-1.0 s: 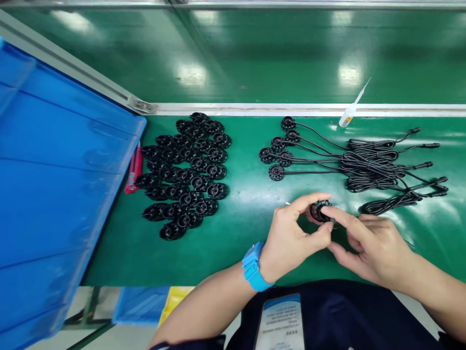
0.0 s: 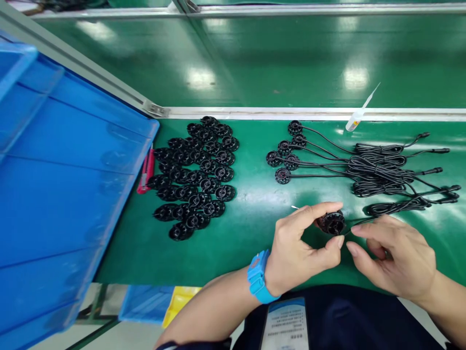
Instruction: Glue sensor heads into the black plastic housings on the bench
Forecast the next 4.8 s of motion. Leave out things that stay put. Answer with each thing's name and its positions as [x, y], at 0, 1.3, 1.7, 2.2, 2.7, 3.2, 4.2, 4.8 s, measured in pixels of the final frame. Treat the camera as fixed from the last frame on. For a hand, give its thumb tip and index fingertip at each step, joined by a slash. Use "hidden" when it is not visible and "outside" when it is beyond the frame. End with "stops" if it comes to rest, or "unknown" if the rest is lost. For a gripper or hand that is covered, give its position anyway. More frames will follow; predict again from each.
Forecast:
black round housing with coiled cable: [332, 223] [335, 261] [336, 269] [339, 269] [338, 251] [332, 256] [331, 249] [305, 210]
left hand: [339, 240]/[340, 206] [359, 288]/[331, 250] [360, 293]/[344, 263] [359, 294]/[351, 264] [360, 311]/[354, 238] [362, 299]/[353, 257] [349, 294]/[353, 232] [318, 228]/[311, 195]
right hand: [351, 241]/[352, 233] [364, 268]/[360, 264] [364, 272]/[361, 272] [365, 273]/[360, 273] [361, 267]/[360, 270] [360, 266]/[356, 269] [368, 267]/[353, 268] [379, 213]/[383, 190]

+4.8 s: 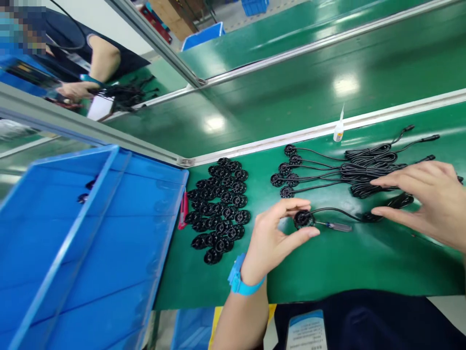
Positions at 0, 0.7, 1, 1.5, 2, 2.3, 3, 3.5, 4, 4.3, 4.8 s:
black round housing with coiled cable: [304, 219] [290, 210] [288, 208] [283, 208] [286, 209] [285, 196] hidden hidden hidden hidden hidden
small white glue bottle: [339, 131] [339, 131] [339, 131] [339, 131] [339, 134] [292, 129] [184, 172] [180, 171] stops
bunch of black cables with round housings: [364, 168] [364, 168] [364, 168] [364, 168] [364, 168] [364, 168] [356, 175] [351, 179] [347, 174] stops
left hand: [319, 233]/[308, 205] [292, 219]/[292, 205] [295, 225]/[296, 210] [283, 213]/[289, 208] [287, 217]/[292, 211] [304, 215]/[300, 220] [314, 207]/[304, 216] [286, 211]/[290, 211] [280, 207]/[286, 198] [283, 202]/[285, 199] [276, 204]/[282, 196]
right hand: [375, 210]/[374, 187] [382, 203]/[379, 198] [383, 201]/[380, 199] [373, 203]/[377, 198] [333, 139]/[334, 132] [291, 143]/[292, 136] [189, 175]/[190, 164] [361, 220]/[350, 159] [367, 204]/[357, 151] [367, 204]/[355, 153] [359, 206]/[355, 155]

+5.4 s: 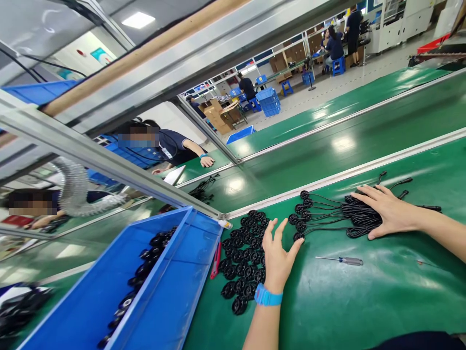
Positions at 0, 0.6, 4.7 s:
left hand: [296, 238]/[288, 222] [300, 240]/[300, 236] [327, 229]/[315, 232]
right hand: [368, 237]/[351, 195] [362, 233]/[346, 201] [346, 188]/[338, 181]

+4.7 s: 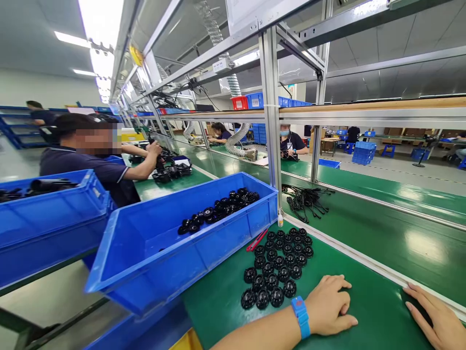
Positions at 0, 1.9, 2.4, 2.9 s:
right hand: [412, 311]/[404, 290] [357, 279]/[354, 292] unknown

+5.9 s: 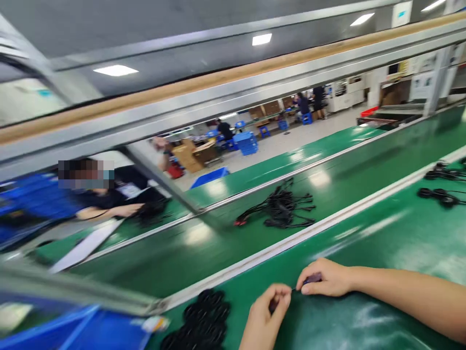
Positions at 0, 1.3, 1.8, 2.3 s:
bundle of black cables with red sensor heads: [280, 207] [285, 197] [294, 188] [390, 254]

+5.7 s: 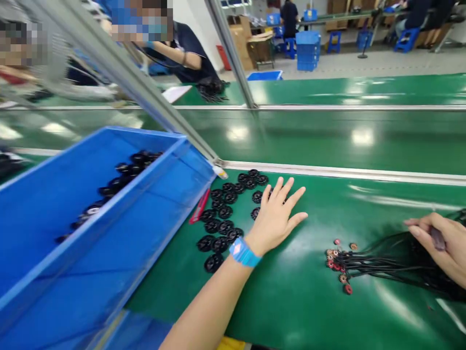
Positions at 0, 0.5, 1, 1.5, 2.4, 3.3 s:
small dark-handled screwdriver: hidden [383, 254] [440, 229] [443, 223] [448, 237] [384, 258]
bundle of black cables with red sensor heads: hidden [419, 243] [420, 255] [430, 253] [439, 264] [422, 241]
small group of black round housings: [258, 202] [273, 208] stops
left hand: [306, 215]/[304, 193] [342, 261]/[365, 244] [364, 288]/[367, 241] [368, 305]/[360, 259] [356, 317]/[342, 297] [346, 252]/[343, 240]

